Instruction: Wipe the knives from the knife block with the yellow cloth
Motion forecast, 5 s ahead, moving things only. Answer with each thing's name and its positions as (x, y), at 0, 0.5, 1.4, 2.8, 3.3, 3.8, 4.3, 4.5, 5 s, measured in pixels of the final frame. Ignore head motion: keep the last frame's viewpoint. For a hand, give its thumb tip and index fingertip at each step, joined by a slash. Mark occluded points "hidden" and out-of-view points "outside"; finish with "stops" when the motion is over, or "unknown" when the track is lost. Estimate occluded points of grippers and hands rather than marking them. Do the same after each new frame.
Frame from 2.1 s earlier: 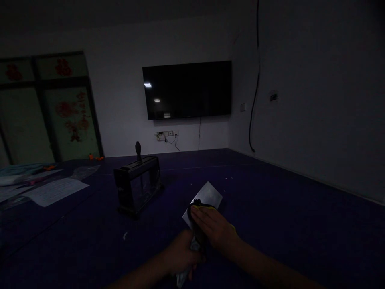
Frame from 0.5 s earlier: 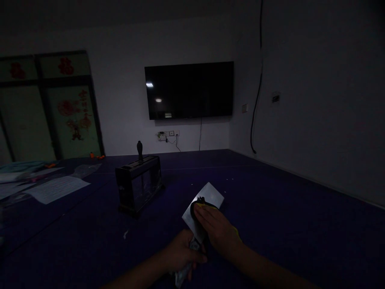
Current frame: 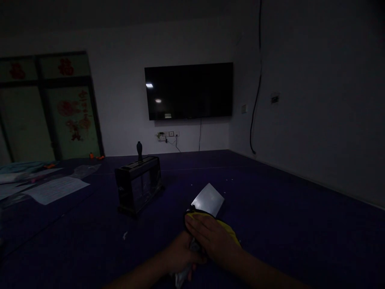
yellow cloth with dark trim: (211, 227) (209, 225) (210, 222) (213, 208) (212, 212) (217, 207) (216, 207) (214, 210) (218, 207)
left hand: (205, 265)/(206, 246) (206, 268)/(204, 259) (207, 266)/(203, 260) (205, 271)/(203, 263) (209, 269)/(204, 259) (205, 272)/(204, 262) (206, 271)/(203, 262) (207, 270)/(204, 262) (205, 273)/(203, 264)
right hand: (198, 237)/(185, 226) (201, 231)/(188, 219) (205, 224)/(191, 212) (217, 212)/(202, 197) (214, 217)/(200, 203) (222, 208)/(208, 193) (221, 211)/(207, 195) (220, 214)/(205, 198) (225, 208)/(210, 191)

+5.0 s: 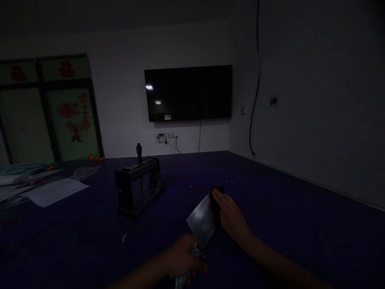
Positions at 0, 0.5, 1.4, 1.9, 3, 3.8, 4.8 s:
steel cleaver: (202, 224) (201, 224) (202, 225) (200, 223) (197, 222) (195, 220) (190, 216)
yellow cloth with dark trim: (218, 208) (220, 207) (222, 207) (216, 208) (218, 219) (218, 227) (217, 230)
left hand: (206, 275)/(204, 266) (206, 274)/(204, 264) (204, 277)/(203, 266) (206, 271)/(203, 264) (205, 264)/(204, 260) (205, 265)/(203, 258) (203, 254)/(200, 247)
right hand: (225, 209)/(211, 192) (226, 210)/(213, 192) (226, 208)/(215, 190) (223, 214)/(207, 196) (215, 219)/(200, 208) (208, 235)/(193, 225) (206, 242)/(192, 233)

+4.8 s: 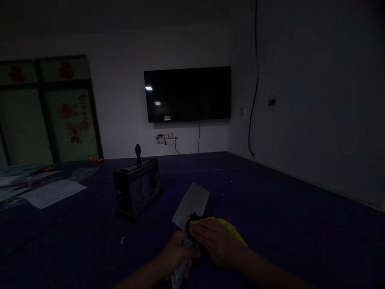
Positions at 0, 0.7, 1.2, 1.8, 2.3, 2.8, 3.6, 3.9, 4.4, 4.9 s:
steel cleaver: (188, 218) (191, 219) (198, 222) (198, 221) (197, 222) (193, 220) (189, 216) (187, 214) (187, 214) (187, 220)
left hand: (201, 256)/(198, 250) (201, 264)/(199, 258) (203, 273)/(202, 265) (204, 273)/(207, 250) (204, 270)/(201, 261) (205, 265)/(201, 261) (200, 244)/(194, 254) (200, 246)/(196, 241) (198, 251)/(193, 233) (196, 250)/(192, 235)
right hand: (204, 244)/(190, 235) (203, 245)/(189, 235) (202, 243)/(185, 227) (199, 249)/(183, 229) (199, 242)/(184, 224) (200, 241)/(185, 225) (203, 243)/(189, 231) (203, 244)/(189, 232) (202, 248)/(189, 237) (202, 250)/(189, 239)

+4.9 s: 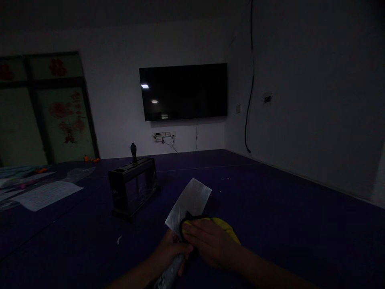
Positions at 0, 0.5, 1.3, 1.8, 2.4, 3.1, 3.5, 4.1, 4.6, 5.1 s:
steel cleaver: (183, 218) (181, 220) (180, 221) (181, 222) (188, 228) (186, 227) (183, 223) (180, 222) stops
yellow cloth with dark trim: (209, 230) (209, 231) (209, 231) (209, 223) stops
left hand: (192, 247)/(188, 232) (192, 250)/(192, 235) (191, 251)/(192, 242) (191, 252)/(195, 239) (193, 267)/(197, 245) (192, 265)/(196, 245) (190, 255)/(194, 242) (188, 249)/(193, 238) (188, 244)/(193, 234) (188, 242)/(193, 232)
right hand: (198, 247)/(184, 237) (197, 247)/(183, 239) (198, 245)/(182, 235) (202, 230)/(188, 218) (194, 237)/(185, 214) (198, 227)/(187, 209) (207, 230)/(188, 210) stops

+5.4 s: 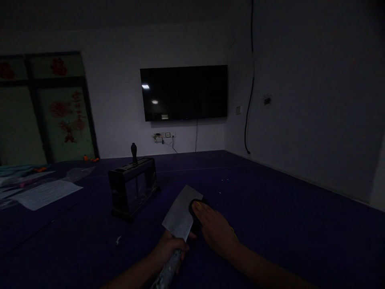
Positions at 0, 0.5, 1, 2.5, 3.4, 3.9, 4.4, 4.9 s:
steel cleaver: (179, 222) (184, 225) (188, 229) (183, 225) (183, 224) (189, 231) (189, 230) (181, 222)
yellow cloth with dark trim: (206, 218) (205, 216) (206, 214) (205, 214) (207, 210) (210, 210) (209, 209) (206, 233)
left hand: (188, 245)/(193, 234) (189, 255)/(196, 244) (191, 266)/(200, 255) (188, 254)/(196, 242) (189, 256)/(196, 246) (191, 270)/(200, 258) (193, 268)/(198, 253) (198, 263)/(195, 227)
right hand: (210, 226)/(192, 207) (209, 221)/(194, 206) (213, 219)/(196, 202) (211, 220)/(195, 204) (215, 218)/(201, 200) (217, 216)/(204, 196) (216, 217)/(202, 196) (197, 241)/(182, 232)

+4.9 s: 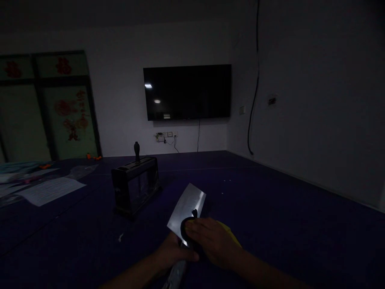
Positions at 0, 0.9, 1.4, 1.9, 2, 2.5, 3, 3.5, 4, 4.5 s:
yellow cloth with dark trim: (209, 234) (208, 229) (206, 235) (205, 226) (205, 227) (203, 234) (202, 223) (205, 227) (203, 232) (204, 234)
left hand: (201, 263)/(197, 227) (198, 255)/(194, 221) (198, 262)/(198, 232) (195, 255)/(195, 234) (195, 257)/(194, 227) (197, 262)/(199, 232) unknown
right hand: (199, 242)/(184, 232) (201, 240)/(187, 230) (195, 252)/(179, 238) (204, 232)/(188, 222) (201, 236)/(185, 224) (193, 252)/(175, 235) (205, 234)/(187, 220) (202, 240)/(184, 223) (193, 249)/(177, 230) (194, 249)/(177, 233)

